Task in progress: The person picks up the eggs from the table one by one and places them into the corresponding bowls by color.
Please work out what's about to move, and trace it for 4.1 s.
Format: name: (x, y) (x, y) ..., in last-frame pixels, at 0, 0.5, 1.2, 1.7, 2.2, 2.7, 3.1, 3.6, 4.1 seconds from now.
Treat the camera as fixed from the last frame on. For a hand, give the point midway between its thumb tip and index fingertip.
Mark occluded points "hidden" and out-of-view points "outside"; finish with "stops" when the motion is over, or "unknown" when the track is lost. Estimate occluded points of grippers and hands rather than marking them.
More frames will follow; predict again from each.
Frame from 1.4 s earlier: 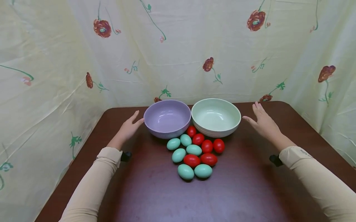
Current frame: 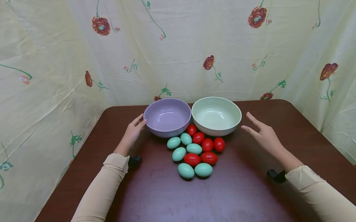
right hand: (245, 119) (242, 124) (230, 136) (223, 143) (218, 150) (211, 158) (207, 165) (202, 169) (202, 170)

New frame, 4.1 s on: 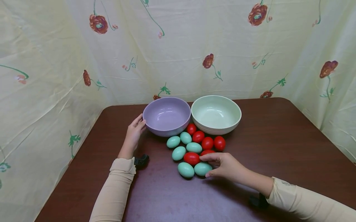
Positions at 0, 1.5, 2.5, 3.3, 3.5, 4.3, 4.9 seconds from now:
mint green egg: (203, 169) (203, 167) (198, 139) (182, 123) (179, 120) (166, 110) (162, 110)
right hand: (202, 169) (201, 167) (196, 138) (180, 121) (176, 118) (164, 109) (160, 108)

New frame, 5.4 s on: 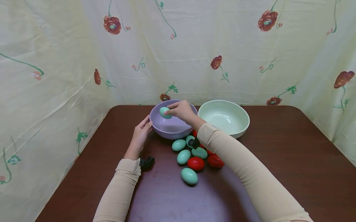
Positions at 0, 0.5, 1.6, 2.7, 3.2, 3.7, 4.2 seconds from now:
mint green egg: (166, 113) (165, 117) (176, 123) (182, 125) (183, 127) (186, 121) (186, 121)
right hand: (163, 110) (162, 114) (165, 122) (166, 125) (167, 125) (167, 121) (173, 114)

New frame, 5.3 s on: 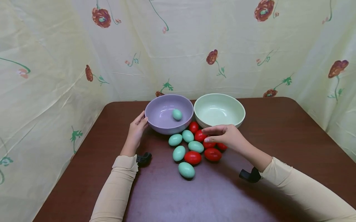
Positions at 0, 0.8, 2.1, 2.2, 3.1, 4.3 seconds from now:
red egg: (212, 155) (212, 155) (213, 153) (213, 149) (211, 117) (210, 109)
right hand: (203, 135) (212, 150) (212, 152) (212, 148) (211, 114) (210, 105)

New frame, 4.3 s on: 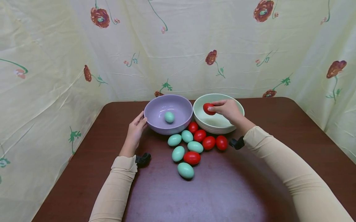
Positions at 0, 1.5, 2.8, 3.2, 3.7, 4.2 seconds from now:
red egg: (210, 109) (208, 115) (212, 117) stops
right hand: (210, 106) (207, 113) (211, 108) (216, 115) (221, 123) (223, 131)

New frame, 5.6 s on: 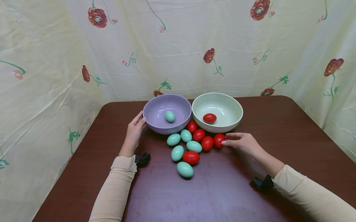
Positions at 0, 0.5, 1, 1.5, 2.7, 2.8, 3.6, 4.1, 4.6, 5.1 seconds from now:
red egg: (219, 141) (219, 141) (220, 140) (220, 140) (221, 121) (221, 119) (220, 105) (218, 102) stops
right hand: (223, 139) (221, 139) (220, 139) (220, 138) (222, 118) (222, 115) (221, 102) (219, 99) stops

